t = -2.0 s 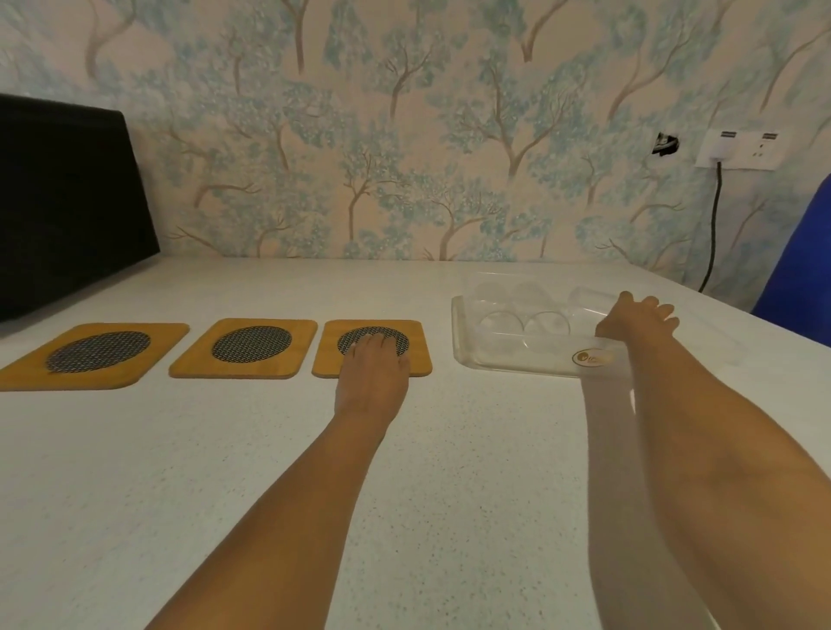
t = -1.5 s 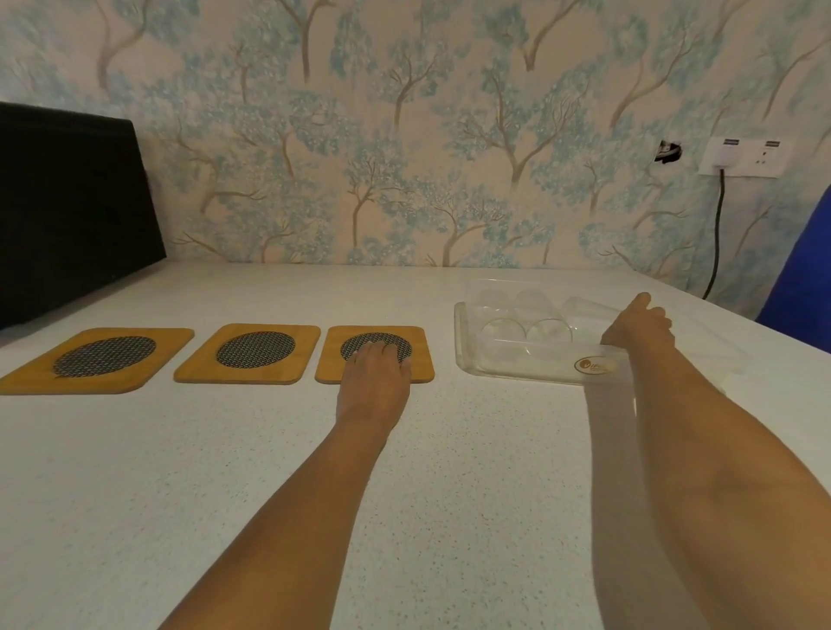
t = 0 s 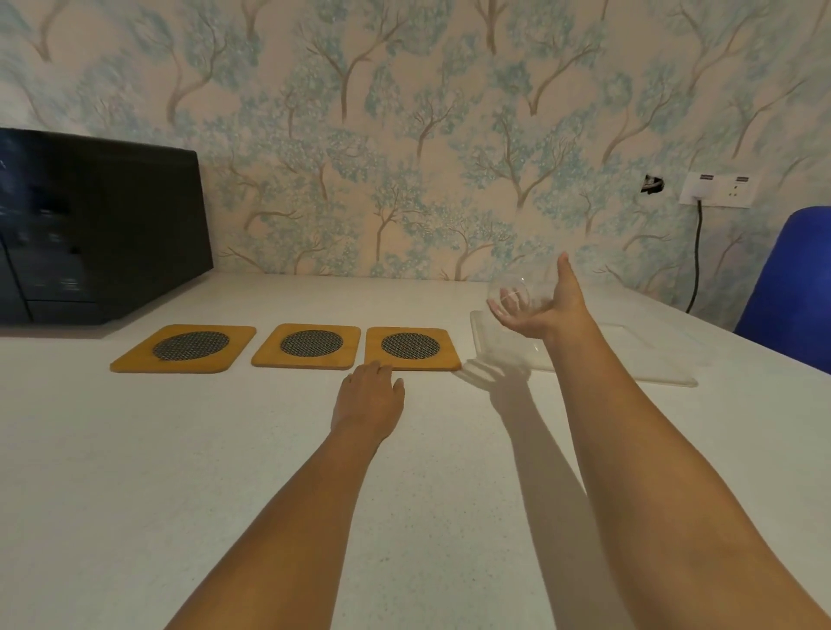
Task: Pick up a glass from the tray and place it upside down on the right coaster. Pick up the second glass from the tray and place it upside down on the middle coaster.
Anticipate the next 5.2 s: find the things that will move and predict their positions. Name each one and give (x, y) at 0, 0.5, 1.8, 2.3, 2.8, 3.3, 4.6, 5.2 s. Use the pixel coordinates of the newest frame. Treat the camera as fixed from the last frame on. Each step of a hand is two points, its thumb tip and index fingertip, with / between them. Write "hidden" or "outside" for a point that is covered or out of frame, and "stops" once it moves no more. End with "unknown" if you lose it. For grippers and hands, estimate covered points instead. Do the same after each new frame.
clear drinking glass: (522, 294) (471, 288) (404, 297) (408, 303) (410, 311) stops
left hand: (398, 375)/(388, 362) (399, 374)/(386, 352) (432, 297)/(392, 275) (434, 296)/(395, 280) (433, 307)/(394, 290) (435, 312)/(396, 293) (457, 333)/(450, 302) (464, 358)/(452, 345)
right hand: (553, 245)/(522, 286) (449, 287)/(463, 287) (462, 357)/(467, 357) (460, 363)/(468, 364) (459, 364)/(467, 362) (458, 363)/(466, 363) (500, 324)/(498, 320) (556, 309)/(570, 307)

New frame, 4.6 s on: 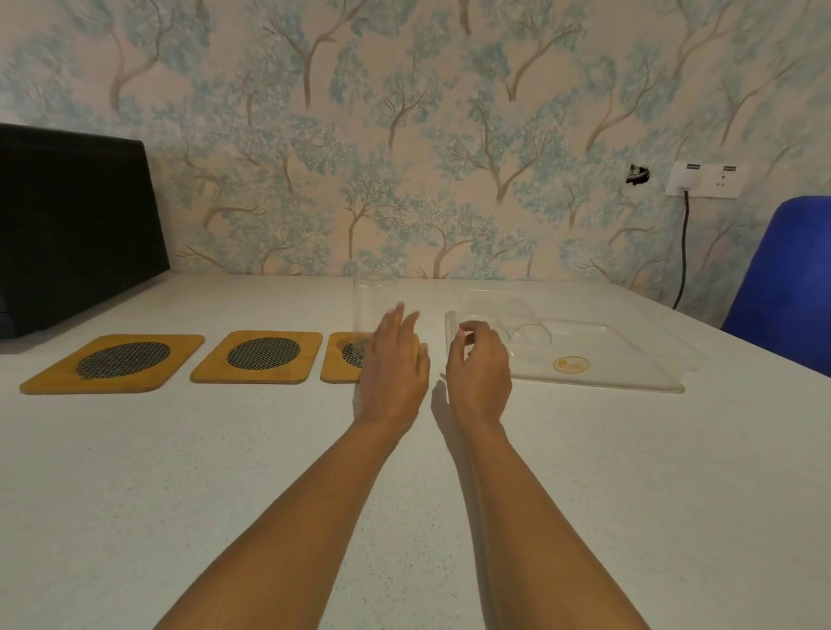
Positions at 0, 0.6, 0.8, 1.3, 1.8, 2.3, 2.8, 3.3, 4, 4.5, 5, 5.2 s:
clear drinking glass: (532, 320) (532, 320) (532, 320) (527, 321) (546, 298) (530, 297) (418, 287) (303, 284) (245, 294) (227, 291) (236, 289) (217, 298)
left hand: (420, 340)/(413, 306) (432, 367)/(420, 352) (432, 367)/(420, 352) (432, 366)/(422, 352) (423, 369)/(419, 360) (366, 392)/(355, 376) (313, 405)/(304, 381) (235, 399)/(228, 379) (232, 390)/(224, 372) stops
right hand: (467, 330)/(466, 325) (532, 310)/(548, 308) (523, 320)/(543, 319) (509, 337)/(538, 332) (545, 276)/(576, 286) (566, 254)/(548, 285) (434, 249)/(448, 270) (294, 291)/(362, 253) (234, 271)/(314, 234) (233, 245)/(289, 244) (253, 271)/(282, 283) (229, 276)/(254, 275)

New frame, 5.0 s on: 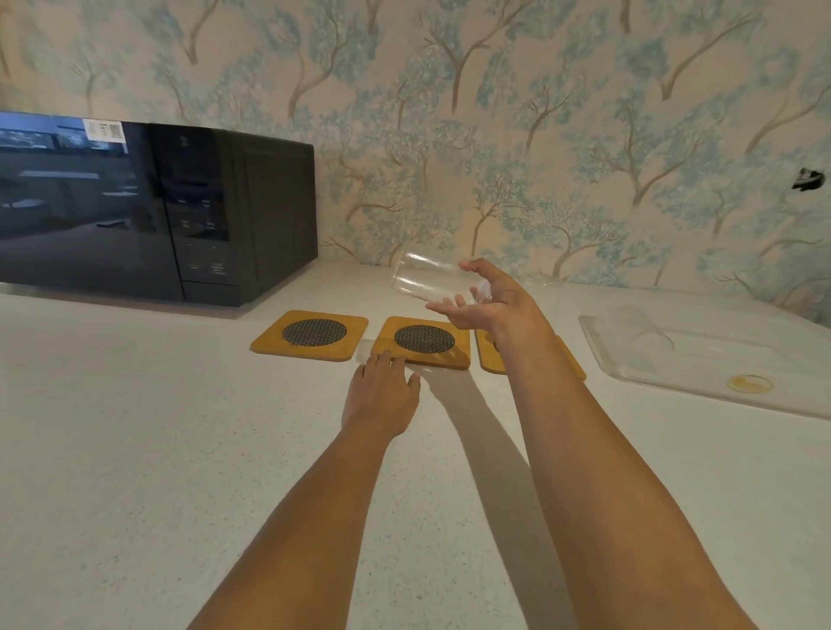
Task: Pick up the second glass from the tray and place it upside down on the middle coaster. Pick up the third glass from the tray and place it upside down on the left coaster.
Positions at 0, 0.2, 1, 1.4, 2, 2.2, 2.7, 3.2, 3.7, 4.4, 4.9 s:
clear drinking glass: (439, 281) (431, 287) (429, 302) (426, 305) stops
left hand: (415, 369)/(402, 350) (414, 370)/(403, 351) (416, 368)/(401, 352) (415, 367)/(399, 349) (415, 368)/(398, 348) (416, 369)/(398, 348) (415, 371)/(399, 349) (415, 369)/(398, 348) (421, 366)/(405, 347) (600, 385)/(578, 365) (597, 382)/(575, 363)
right hand: (452, 265)/(458, 277) (432, 268)/(448, 269) (404, 268)/(448, 269) (403, 273)/(447, 273) (400, 278)/(445, 276) (400, 278)/(445, 275) (402, 304)/(447, 281) (409, 307)/(456, 278) (490, 296)/(496, 289) (654, 299)/(663, 301) (621, 323)/(638, 326)

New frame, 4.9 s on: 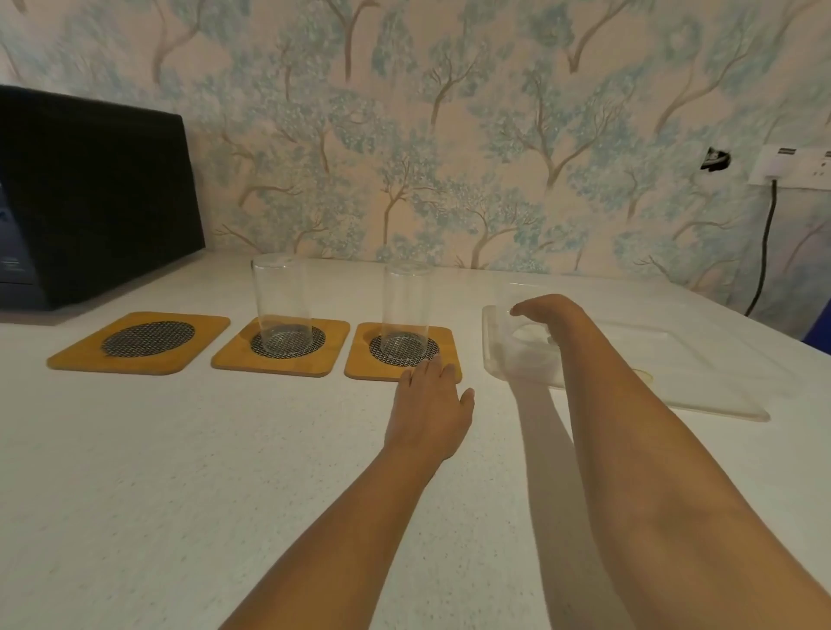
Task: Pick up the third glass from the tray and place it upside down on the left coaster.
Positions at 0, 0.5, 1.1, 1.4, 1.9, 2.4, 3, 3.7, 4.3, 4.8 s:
clear drinking glass: (528, 320) (525, 317) (502, 291) (430, 273) (236, 287) (155, 285) (147, 290) (137, 293) stops
left hand: (469, 384)/(453, 362) (469, 384)/(453, 363) (406, 391)/(392, 363) (318, 399)/(306, 369) (157, 395)/(150, 373) (123, 390)/(115, 367) (127, 389)/(117, 367) stops
right hand: (508, 314)/(531, 317) (511, 302)/(540, 309) (530, 244)/(502, 283) (443, 241)/(439, 280) (243, 255)/(269, 270) (146, 257)/(197, 253) (119, 269)/(204, 259) (98, 275)/(176, 244) (91, 279)/(167, 243) (99, 302)/(174, 246)

